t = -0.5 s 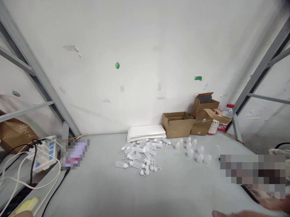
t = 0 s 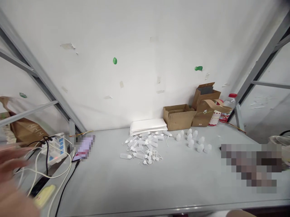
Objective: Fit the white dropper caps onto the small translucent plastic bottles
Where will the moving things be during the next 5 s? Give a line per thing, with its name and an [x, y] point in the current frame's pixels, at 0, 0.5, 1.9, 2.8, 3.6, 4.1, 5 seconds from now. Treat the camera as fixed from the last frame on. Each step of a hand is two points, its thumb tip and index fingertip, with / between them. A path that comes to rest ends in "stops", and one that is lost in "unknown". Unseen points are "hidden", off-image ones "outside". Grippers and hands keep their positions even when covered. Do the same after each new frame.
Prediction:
small translucent plastic bottle: [124, 156] [125, 157] [155, 150] [156, 154] [152, 152] [152, 153] [150, 150]
white dropper cap: [130, 157] [130, 157] [161, 149] [161, 154] [158, 151] stops

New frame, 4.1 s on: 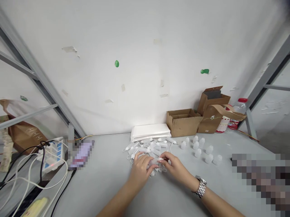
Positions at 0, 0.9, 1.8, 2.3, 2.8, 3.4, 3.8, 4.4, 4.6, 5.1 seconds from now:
small translucent plastic bottle: [155, 162] [153, 158] [156, 166] [156, 166] [151, 157] [154, 161] [172, 140] [192, 144] [190, 147] [190, 148]
left hand: [157, 165]/[155, 161] [153, 161]/[151, 158] [159, 167]/[156, 167] [158, 167]/[154, 168] [152, 160]/[150, 152] [154, 163]/[151, 150] [145, 156]/[146, 149] [143, 154]/[145, 147] stops
right hand: [160, 159]/[160, 162] [160, 158]/[159, 152] [162, 155]/[164, 165] [166, 153]/[166, 161] [168, 153]/[170, 159] [160, 157]/[157, 158] [175, 141]/[175, 143] [194, 141]/[194, 144] [191, 145]/[192, 147] [189, 142]/[192, 143]

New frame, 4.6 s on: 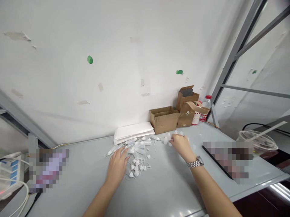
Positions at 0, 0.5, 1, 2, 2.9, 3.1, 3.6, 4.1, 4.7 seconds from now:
small translucent plastic bottle: hidden hidden [125, 153] [140, 163] [139, 161] [139, 160] [140, 161] [139, 161] [128, 155]
white dropper cap: hidden hidden [130, 151] [145, 159] [145, 160] [144, 158] [145, 158] [145, 158] [149, 156]
left hand: [127, 155]/[129, 149] [128, 155]/[129, 149] [126, 154]/[129, 150] [142, 163]/[144, 165] [138, 164]/[141, 157] [138, 164]/[140, 157] [139, 164]/[141, 158] [139, 161]/[142, 163] [131, 153]/[132, 150]
right hand: [172, 140]/[172, 142] [170, 137]/[172, 138] [146, 153]/[146, 154] [151, 145]/[154, 155] [144, 159]/[145, 163] [144, 157]/[145, 163] [144, 156]/[146, 163] [145, 158]/[144, 159] [151, 157]/[151, 156]

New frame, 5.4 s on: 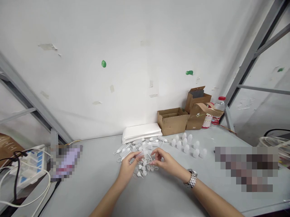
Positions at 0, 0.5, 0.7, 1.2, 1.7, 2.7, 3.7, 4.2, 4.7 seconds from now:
small translucent plastic bottle: [141, 156] [146, 156] [146, 158] [150, 159] [156, 145] [197, 138] [193, 148] stops
left hand: [142, 155]/[143, 154] [142, 156]/[143, 156] [146, 159]/[146, 158] [149, 163]/[147, 167] [148, 161]/[146, 162] [143, 158]/[143, 152] [141, 157]/[143, 153] [136, 152]/[137, 149] [133, 150]/[134, 149]
right hand: [150, 163]/[150, 157] [155, 152]/[155, 149] [152, 158]/[149, 158] [155, 149]/[156, 159] [161, 143]/[160, 152] [198, 135]/[197, 136] [193, 143]/[195, 145] [189, 137]/[188, 136] [156, 146]/[156, 145]

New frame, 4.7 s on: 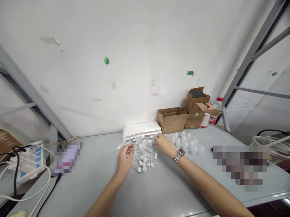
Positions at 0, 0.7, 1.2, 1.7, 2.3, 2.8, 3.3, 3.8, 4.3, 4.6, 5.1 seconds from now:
small translucent plastic bottle: [154, 142] [149, 155] [149, 155] [150, 150] [147, 159] [148, 158] [147, 155] [150, 150] [147, 156] [150, 158] [205, 151]
white dropper cap: hidden [143, 154] [143, 153] [145, 148] [143, 157] [142, 157] [142, 155] [138, 149] [138, 150] hidden hidden
left hand: [134, 147]/[135, 145] [140, 149]/[141, 157] [139, 149]/[139, 158] [141, 148]/[141, 148] [144, 153]/[144, 156] [143, 155]/[145, 157] [144, 155]/[145, 154] [137, 150]/[139, 145] [137, 151]/[141, 157] [135, 150]/[139, 152] [138, 151]/[139, 155]
right hand: [156, 143]/[156, 142] [150, 156]/[148, 154] [150, 155]/[150, 159] [152, 150]/[151, 155] [149, 157]/[149, 162] [150, 155]/[149, 161] [151, 155]/[149, 158] [153, 152]/[152, 151] [151, 158]/[147, 154] [154, 159]/[150, 158] [202, 155]/[202, 154]

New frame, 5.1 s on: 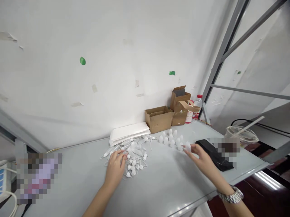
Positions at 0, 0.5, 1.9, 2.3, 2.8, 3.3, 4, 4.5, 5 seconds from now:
small translucent plastic bottle: [188, 146] [192, 135] [188, 141] stops
left hand: [125, 155]/[127, 159] [124, 153]/[125, 159] [126, 155]/[127, 159] [126, 155]/[127, 158] [129, 156]/[130, 159] [126, 155]/[126, 146] [136, 165]/[136, 162] [136, 163]/[137, 164] [133, 161]/[134, 155]
right hand: [186, 150]/[187, 149] [191, 138]/[190, 135] [189, 144]/[185, 141] [195, 144]/[191, 139] [161, 140]/[158, 138] [146, 140]/[145, 141] [140, 150]/[145, 161] [144, 143]/[147, 152] [137, 153]/[140, 163]

